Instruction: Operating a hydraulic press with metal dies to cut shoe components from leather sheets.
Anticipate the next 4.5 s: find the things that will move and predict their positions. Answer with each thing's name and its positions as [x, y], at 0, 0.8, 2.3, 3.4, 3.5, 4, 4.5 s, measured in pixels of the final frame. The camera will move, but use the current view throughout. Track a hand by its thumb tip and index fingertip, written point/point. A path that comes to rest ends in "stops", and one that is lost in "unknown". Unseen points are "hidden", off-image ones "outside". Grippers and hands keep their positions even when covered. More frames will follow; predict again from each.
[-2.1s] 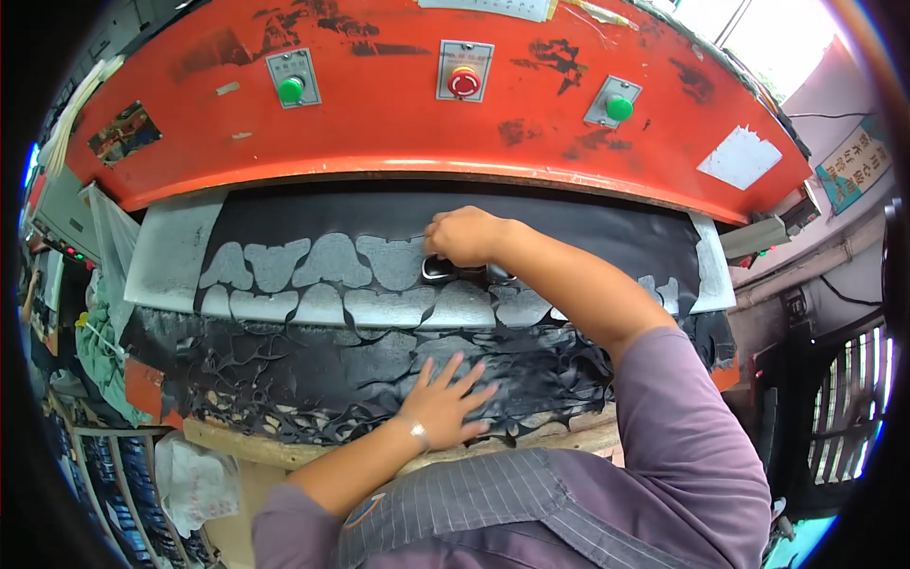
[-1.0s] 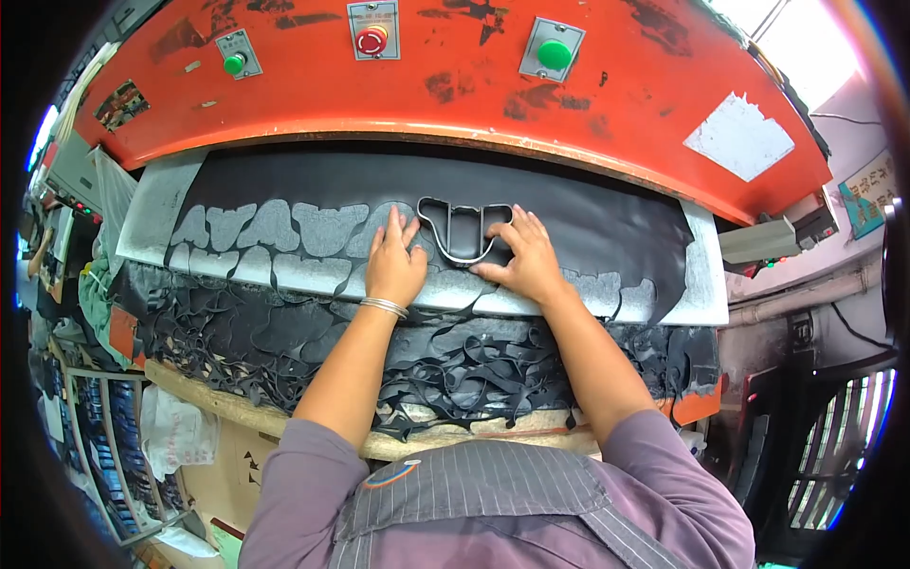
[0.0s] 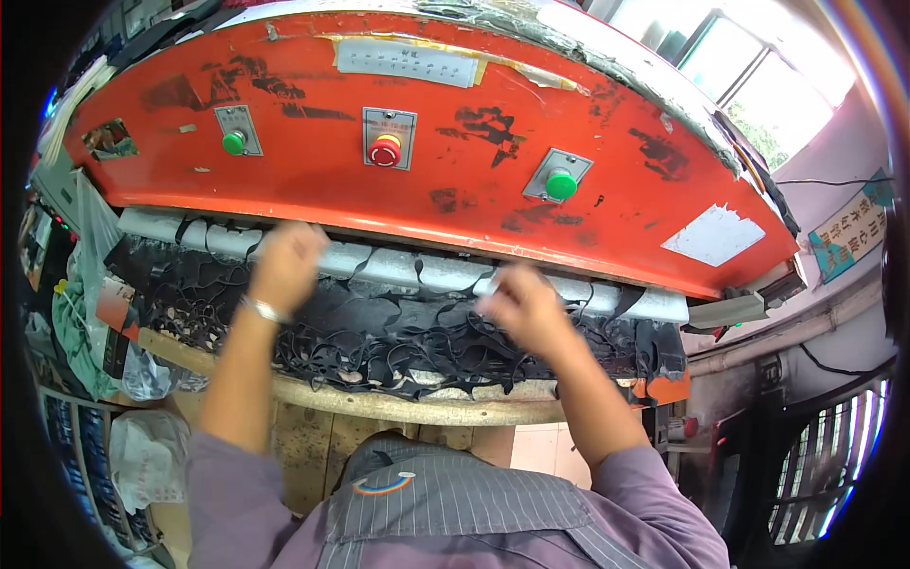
metal cutting die: [527, 241] [527, 241] [527, 241] [527, 241] [527, 241] [533, 223] [560, 244]
sliding press table with wooden front rail: [391, 296] [399, 299] [438, 297] [377, 300] [372, 300] [408, 323] [408, 323]
left hand: [323, 237]/[314, 250] [432, 408]/[422, 406] [401, 201]/[385, 181] [495, 418]/[485, 413] [497, 417]/[484, 412] [508, 280]/[503, 264] [520, 261]/[509, 222]
right hand: [477, 307]/[497, 285] [443, 237]/[433, 231] [545, 259]/[565, 221] [515, 350]/[508, 342] [513, 302]/[506, 295] [553, 214]/[558, 222] [559, 278]/[574, 249]

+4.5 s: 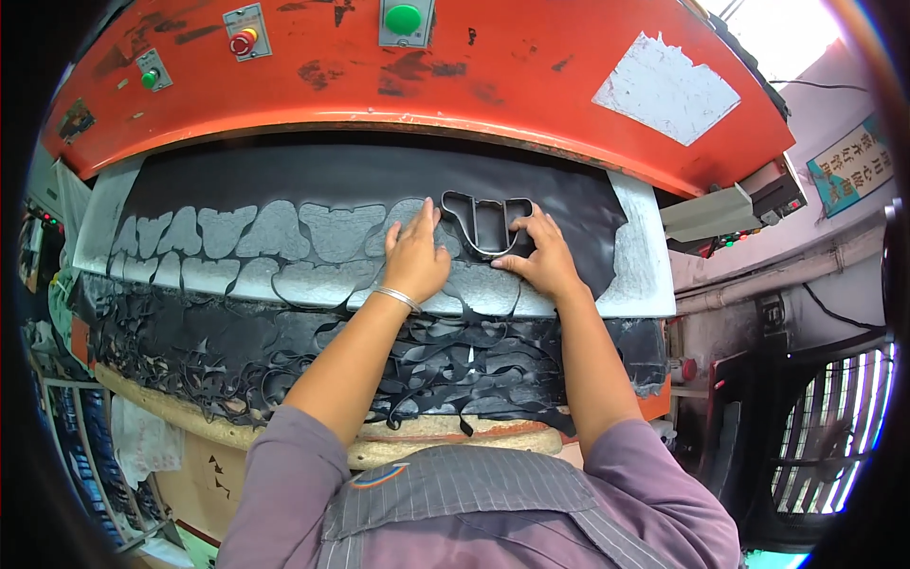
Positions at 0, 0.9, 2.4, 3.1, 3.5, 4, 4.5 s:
metal cutting die: [488, 225] [451, 250] [412, 337] [556, 390] [505, 402] [451, 411] [535, 249]
stack of cut black leather pieces: hidden hidden [391, 347] [404, 516] outside hidden hidden
left hand: [438, 251]/[421, 201] [133, 166]/[110, 157] [374, 372]/[371, 331] [327, 525]/[360, 513] outside [258, 536]/[255, 524] [471, 275]/[459, 243]
right hand: [495, 268]/[516, 227] [380, 142]/[427, 110] [409, 385]/[422, 323] [544, 392]/[528, 381] [560, 331]/[538, 312] [472, 403]/[414, 403] [545, 279]/[547, 210]

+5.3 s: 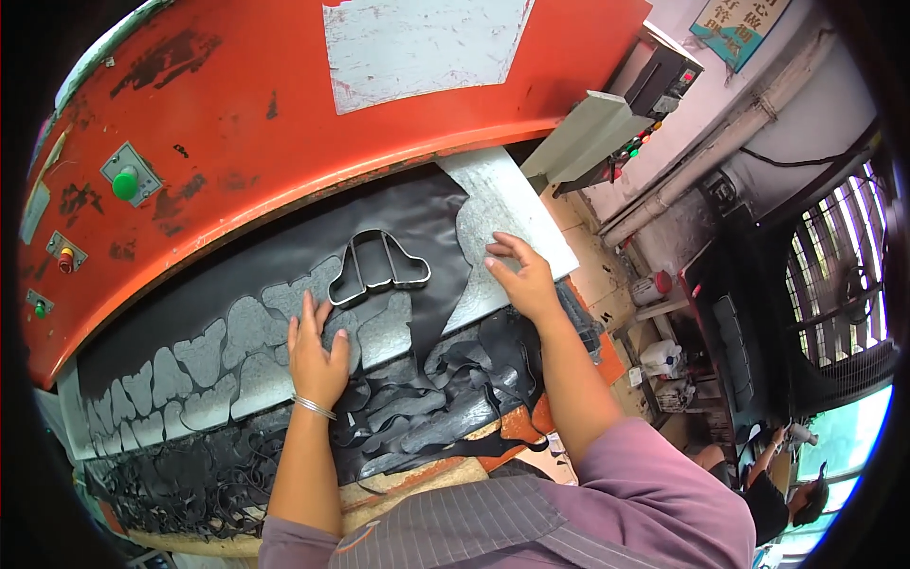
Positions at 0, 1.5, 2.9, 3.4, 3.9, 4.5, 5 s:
metal cutting die: [377, 267] [391, 270] hidden [364, 330] [360, 274] [444, 273] [451, 277]
sliding press table with wooden front rail: [334, 391] [334, 391] [334, 391] [312, 402] [327, 404] stops
left hand: [338, 335]/[304, 291] [388, 363]/[375, 338] [94, 426]/[86, 414] [358, 513]/[354, 512] [357, 467]/[354, 472] [444, 357]/[429, 335] [441, 345]/[422, 334]
right hand: [484, 264]/[493, 233] [398, 329]/[400, 271] [182, 434]/[190, 395] [404, 513]/[389, 495] [346, 286]/[374, 234] [468, 310]/[464, 242] [476, 309]/[478, 259]

